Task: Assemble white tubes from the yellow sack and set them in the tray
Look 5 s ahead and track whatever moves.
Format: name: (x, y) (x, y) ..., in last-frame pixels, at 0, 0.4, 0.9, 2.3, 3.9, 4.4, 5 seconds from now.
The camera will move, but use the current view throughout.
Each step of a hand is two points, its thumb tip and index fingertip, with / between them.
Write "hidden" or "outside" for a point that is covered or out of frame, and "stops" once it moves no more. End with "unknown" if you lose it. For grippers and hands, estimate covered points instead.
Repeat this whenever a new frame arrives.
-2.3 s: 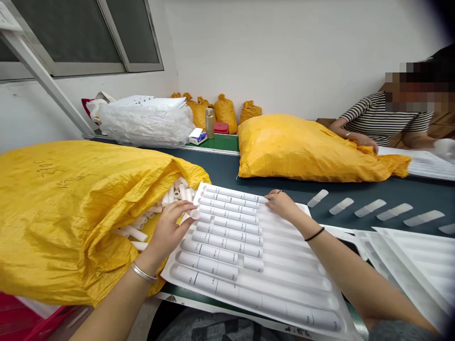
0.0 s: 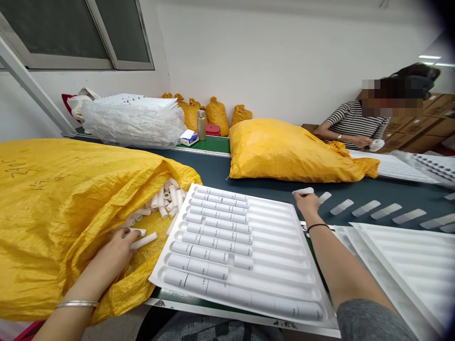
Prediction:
white plastic tube: (299, 192) (323, 217) stops
white printed cap: (309, 190) (333, 209) stops
white plastic tube: (137, 233) (139, 231) (168, 224) (221, 252) (300, 216) stops
white printed cap: (309, 310) (309, 310) (308, 312) (248, 253) (308, 209) stops
white plastic tube: hidden hidden hidden hidden (146, 239) (208, 274) (204, 274)
white printed cap: (285, 306) (285, 306) (285, 306) (285, 306) hidden (238, 262) (232, 264)
left hand: (134, 245)/(142, 236) (151, 240)/(144, 238) (172, 229)/(169, 219) (216, 258)/(224, 241) (153, 234)/(155, 234) (211, 260)/(225, 245) (221, 267)/(219, 222)
right hand: (295, 193)/(299, 195) (297, 199)/(300, 198) (323, 322)/(306, 312) (258, 254)/(252, 239) unknown

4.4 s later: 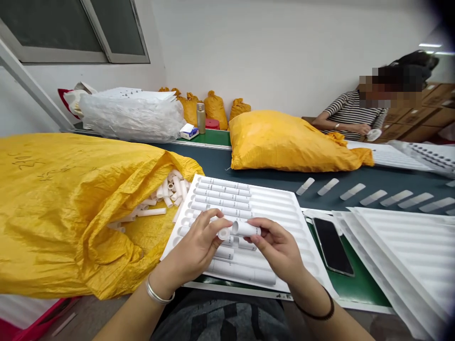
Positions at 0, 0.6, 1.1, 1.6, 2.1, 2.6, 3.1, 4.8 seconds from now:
white plastic tube: (223, 233) (221, 224) (230, 220) (301, 173) (303, 184) stops
white printed cap: (246, 229) (241, 224) (250, 220) (311, 176) stops
white plastic tube: hidden hidden hidden (162, 209) (159, 215) (212, 221) (230, 233) (300, 181)
white printed cap: (265, 277) (265, 277) (265, 277) (265, 277) (265, 277) (269, 257) (252, 233) (307, 174)
left hand: (219, 238)/(231, 225) (228, 243)/(225, 202) (220, 236)/(229, 221) (169, 210)/(164, 194) (159, 215)/(158, 212) (211, 228)/(215, 216) (231, 249)/(238, 221) unknown
right hand: (253, 238)/(249, 225) (258, 235)/(248, 225) (258, 234)/(253, 220) (290, 182)/(291, 178) (293, 201)/(297, 205) (274, 265)/(265, 255) (260, 243)/(251, 227) unknown

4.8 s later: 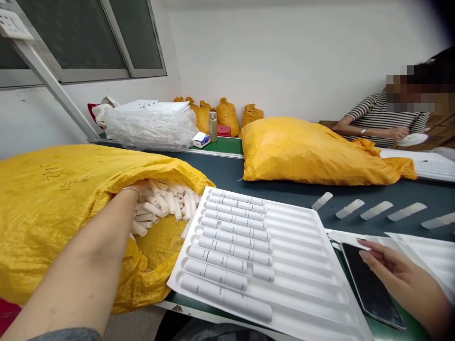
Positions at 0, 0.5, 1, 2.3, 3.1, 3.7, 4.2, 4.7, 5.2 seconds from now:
white plastic tube: hidden hidden (163, 203) (260, 307) (280, 284) (334, 191) (336, 200) (338, 213) (338, 213)
white printed cap: (259, 311) (259, 311) (259, 311) (274, 267) (278, 265) (345, 193) (347, 198) (349, 205) (349, 205)
white plastic tube: hidden hidden hidden hidden hidden hidden (140, 237) (179, 241) (232, 261)
white printed cap: (263, 273) (263, 273) (263, 273) (263, 273) (263, 273) (263, 273) (263, 273) (258, 258) (252, 265)

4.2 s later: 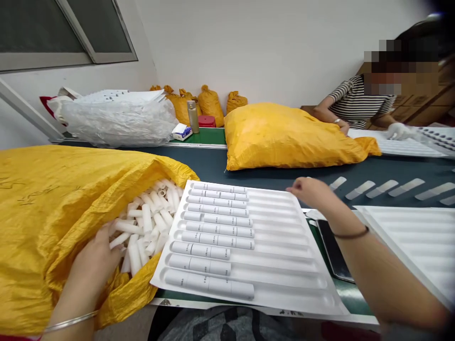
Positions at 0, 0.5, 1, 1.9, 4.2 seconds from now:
white plastic tube: (306, 183) (306, 195) stops
white plastic tube: (119, 241) (142, 246) (210, 254) (199, 255) (301, 189)
white printed cap: (244, 243) (241, 244) (227, 253) (232, 250) (310, 181)
left hand: (124, 238)/(115, 222) (160, 247)/(153, 237) (213, 260)/(214, 235) (197, 259)/(203, 240) unknown
right hand: (287, 195)/(291, 197) (254, 246)/(248, 243) (239, 259)/(227, 249) (246, 254)/(235, 242) (299, 189)/(303, 190)

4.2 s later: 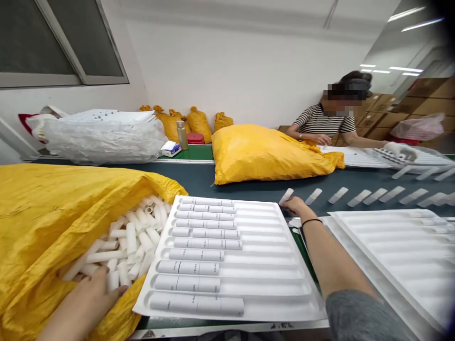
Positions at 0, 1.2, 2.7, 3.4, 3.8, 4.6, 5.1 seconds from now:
white plastic tube: (283, 201) (280, 210) hidden hidden hidden hidden hidden
white printed cap: (289, 192) (287, 202) hidden hidden hidden hidden hidden
white plastic tube: hidden (132, 295) hidden (274, 189) (282, 189) (270, 211) (270, 211)
white printed cap: (232, 244) (230, 243) hidden (280, 194) (287, 194) (276, 203) (276, 203)
white plastic tube: hidden hidden hidden (108, 265) (109, 262) (154, 269) (168, 275)
white printed cap: hidden hidden (231, 236) (231, 236) (231, 236) (232, 237) (209, 255)
right hand: (281, 201)/(285, 201) (229, 250)/(225, 241) unknown

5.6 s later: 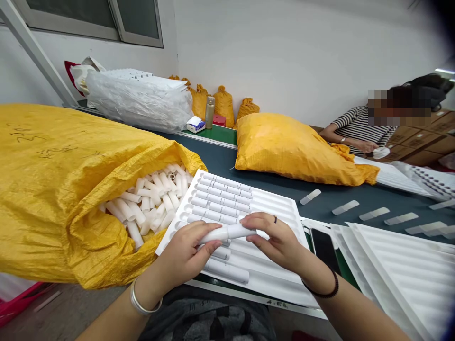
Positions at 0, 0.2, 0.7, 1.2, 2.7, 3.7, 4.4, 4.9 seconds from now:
white plastic tube: (215, 235) (218, 233) (242, 205) (303, 198) (303, 198) hidden hidden hidden
white printed cap: (241, 230) (241, 230) (255, 205) (312, 191) (312, 191) hidden hidden hidden
white plastic tube: hidden hidden hidden (150, 218) (212, 217) (303, 198) (308, 194) (308, 194)
white printed cap: hidden hidden hidden (243, 209) (238, 218) (312, 195) (306, 185) (306, 185)
white plastic tube: hidden hidden hidden hidden hidden hidden (149, 209) (207, 217)
white printed cap: hidden hidden hidden (245, 189) (245, 189) (245, 189) (245, 187) (229, 217)
left hand: (216, 241)/(223, 228) (216, 242)/(225, 223) (212, 241)/(210, 206) (151, 221)/(149, 211) (206, 234)/(215, 217) (140, 233)/(138, 232) (150, 212)/(148, 203) (198, 225)/(208, 210)
right hand: (252, 236)/(244, 224) (249, 234)/(243, 220) (263, 205)/(262, 201) (299, 193)/(302, 196) (243, 218)/(240, 214) (296, 199)/(301, 203) (249, 188)/(247, 185) (236, 222)/(223, 212)

